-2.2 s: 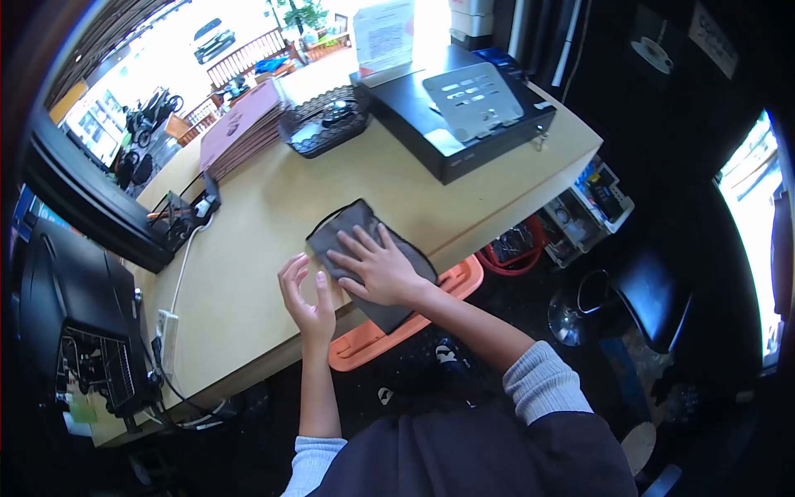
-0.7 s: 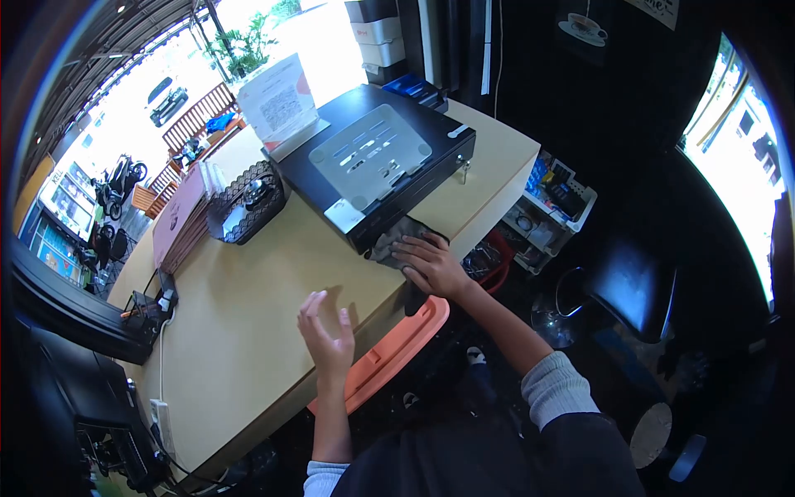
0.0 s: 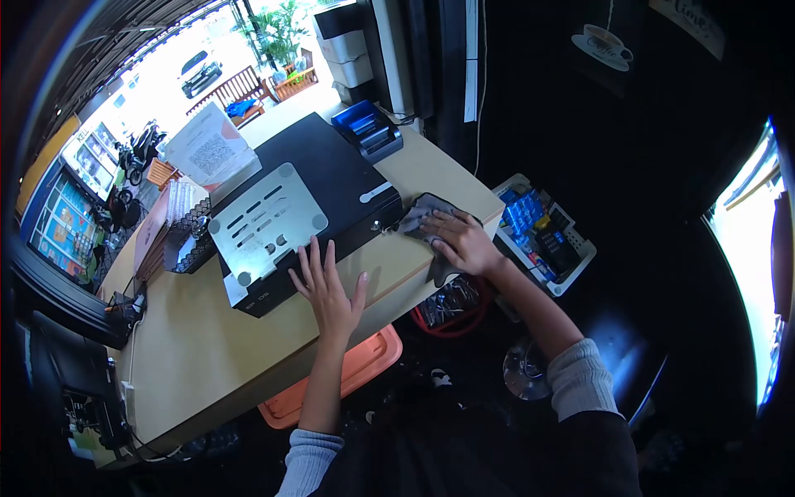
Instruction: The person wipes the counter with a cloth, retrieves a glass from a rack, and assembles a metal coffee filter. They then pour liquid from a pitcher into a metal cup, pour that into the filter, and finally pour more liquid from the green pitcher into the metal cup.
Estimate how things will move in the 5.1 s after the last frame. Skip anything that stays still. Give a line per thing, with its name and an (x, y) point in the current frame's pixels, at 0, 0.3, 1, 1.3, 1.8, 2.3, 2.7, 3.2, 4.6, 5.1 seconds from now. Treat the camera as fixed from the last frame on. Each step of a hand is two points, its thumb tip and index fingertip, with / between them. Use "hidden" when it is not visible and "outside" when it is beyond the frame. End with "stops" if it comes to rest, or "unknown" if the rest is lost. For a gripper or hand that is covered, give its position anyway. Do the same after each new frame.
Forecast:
grey cloth with black trim: (441, 230) (436, 209) (431, 212) (460, 196) (431, 177) (465, 195) (396, 260) (242, 348) (223, 319) (256, 367)
right hand: (438, 244)/(427, 227) (412, 207)/(402, 190) (403, 208)/(393, 189) (442, 178)/(445, 159) (418, 186)/(415, 167) (457, 204)/(460, 180) (390, 283)/(387, 261) (231, 364)/(229, 334) (209, 328)/(208, 300) (254, 357)/(257, 345)

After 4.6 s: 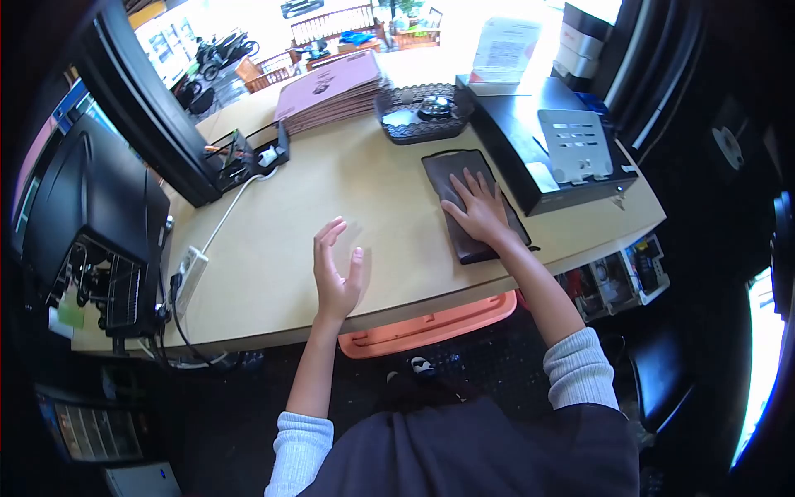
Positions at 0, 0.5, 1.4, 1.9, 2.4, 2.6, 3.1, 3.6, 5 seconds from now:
grey cloth with black trim: (472, 204) (560, 259) (438, 174) (437, 175) (435, 176) (437, 177) (416, 192) (556, 251) (387, 201)
chrome service bell: (435, 108) (435, 108) (441, 105) (386, 78) (367, 129) stops
left hand: (356, 250)/(345, 225) (361, 227)/(355, 196) (448, 115)/(430, 94) (400, 90)/(372, 62) (375, 139)/(353, 113) (384, 138)/(357, 108) (375, 196)/(370, 163) (426, 242)/(429, 212) (259, 295)/(252, 273)
right hand: (443, 207)/(452, 178) (579, 246)/(581, 237) (416, 191)/(426, 167) (415, 193)/(425, 170) (416, 192)/(425, 170) (417, 192)/(425, 170) (403, 215)/(403, 191) (551, 257)/(553, 242) (364, 224)/(360, 196)

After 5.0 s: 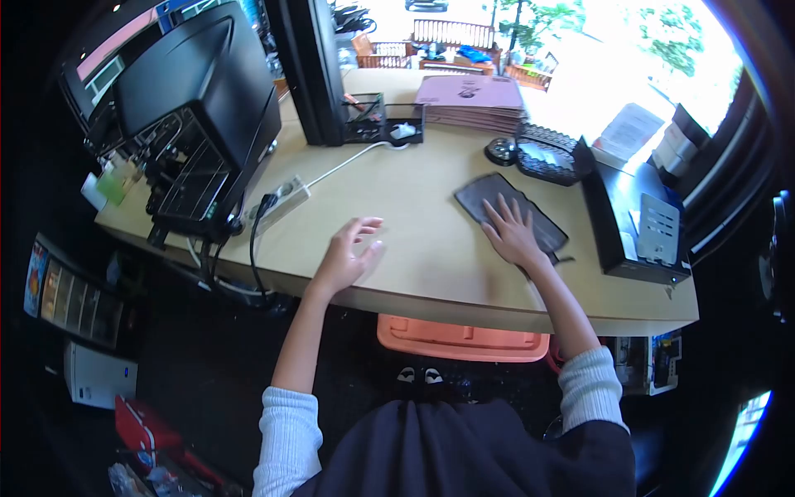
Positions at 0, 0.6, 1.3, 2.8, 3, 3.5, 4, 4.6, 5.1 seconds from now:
grey cloth with black trim: (509, 216) (378, 257) (554, 299) (160, 439) (141, 403) (113, 333) (103, 289) (93, 228) (91, 211)
left hand: (380, 247)/(380, 225) (346, 263)/(340, 247) (494, 360)/(490, 344) (149, 439)/(152, 432) (129, 402)/(135, 397) (107, 334)/(111, 328) (95, 283)/(99, 280) (91, 220)/(94, 218) (86, 200)/(86, 196)
right hand: (484, 227)/(487, 202) (355, 305)/(346, 272) (536, 316)/(539, 296) (154, 428)/(148, 425) (134, 404)/(133, 397) (109, 330)/(112, 329) (104, 272)/(105, 269) (88, 222)/(88, 218) (91, 208)/(94, 205)

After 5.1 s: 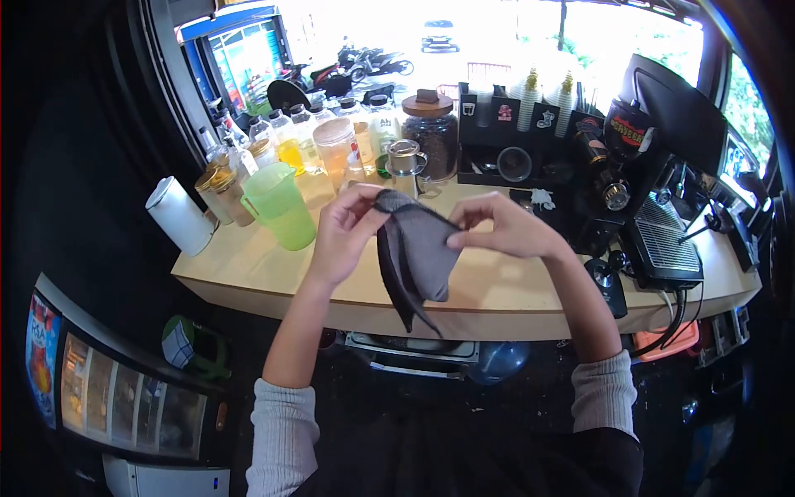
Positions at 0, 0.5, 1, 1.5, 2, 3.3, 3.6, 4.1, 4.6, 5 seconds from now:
grey cloth with black trim: (414, 252) (426, 221) (422, 260) (462, 252) (462, 231) (465, 232) (465, 232) hidden hidden hidden
left hand: (386, 210)/(387, 194) (398, 235)/(408, 221) (390, 239)/(381, 213) (437, 279)/(425, 246) (444, 263)/(435, 236) (394, 417)/(393, 411) (458, 421)/(455, 415) (561, 461)/(559, 458) (607, 450)/(604, 446) outside
right hand: (451, 244)/(457, 234) (479, 228)/(480, 220) (446, 239)/(447, 215) (454, 269)/(456, 246) (447, 253)/(452, 232) outside outside outside outside outside

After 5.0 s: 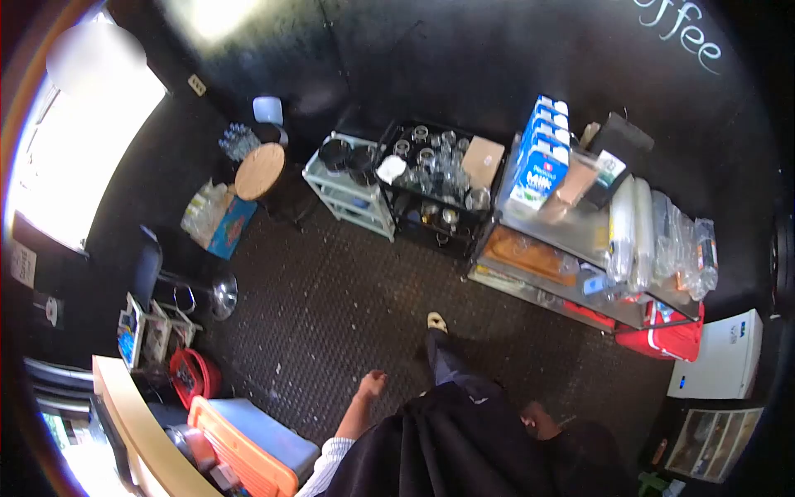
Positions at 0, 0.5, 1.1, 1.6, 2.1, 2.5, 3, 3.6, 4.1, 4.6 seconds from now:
clear glass mug: hidden (419, 178) (417, 175) (421, 187) (418, 184) (410, 168) (415, 144) (505, 235) outside outside
left hand: (385, 375)/(382, 373) (380, 268)/(381, 265) (401, 168)/(403, 159) (397, 169)/(400, 159) (394, 179)/(398, 169) (392, 169)/(396, 159) (382, 124)/(406, 126) (488, 239)/(530, 210) outside outside
right hand: (512, 412)/(516, 412) (475, 286)/(481, 289) (417, 174)/(419, 163) (414, 185)/(417, 168) (415, 183)/(416, 164) (405, 165)/(413, 147) (420, 132)/(417, 130) (521, 246)/(517, 234) outside outside

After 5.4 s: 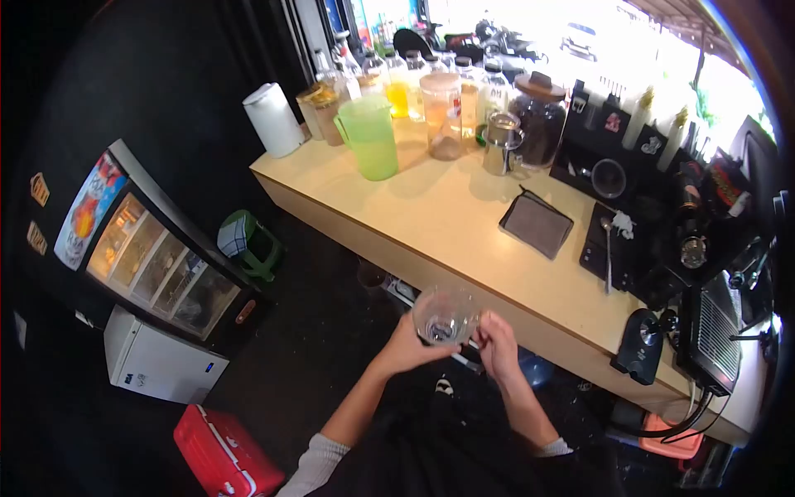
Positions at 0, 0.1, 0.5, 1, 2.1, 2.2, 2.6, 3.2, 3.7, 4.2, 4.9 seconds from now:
grey cloth with black trim: (537, 224) (537, 224) (537, 224) (537, 224) (537, 224) (537, 224) (546, 275) (583, 298) (526, 241) (515, 228) (554, 226)
clear glass mug: (443, 318) (440, 284) (447, 220) (459, 194) (579, 276) (603, 289) (640, 317) (640, 327) (623, 301) (623, 293) (623, 293)
left hand: (457, 351)/(442, 296) (454, 316)/(439, 263) (451, 243)/(448, 193) (464, 212)/(454, 169) (561, 294)/(580, 236) (557, 288)/(579, 233) (549, 306)/(568, 290) (574, 334)/(596, 320) (524, 268)/(542, 256) (503, 237)/(514, 233) (509, 163)/(498, 143)
right hand: (484, 316)/(485, 336) (479, 284)/(480, 303) (472, 224)/(474, 227) (464, 233)/(486, 220) (606, 293)/(595, 297) (625, 311)/(613, 316) (657, 347)/(642, 349) (651, 357)/(637, 358) (637, 323)/(625, 324) (567, 253)/(570, 243) (537, 211)/(555, 205)

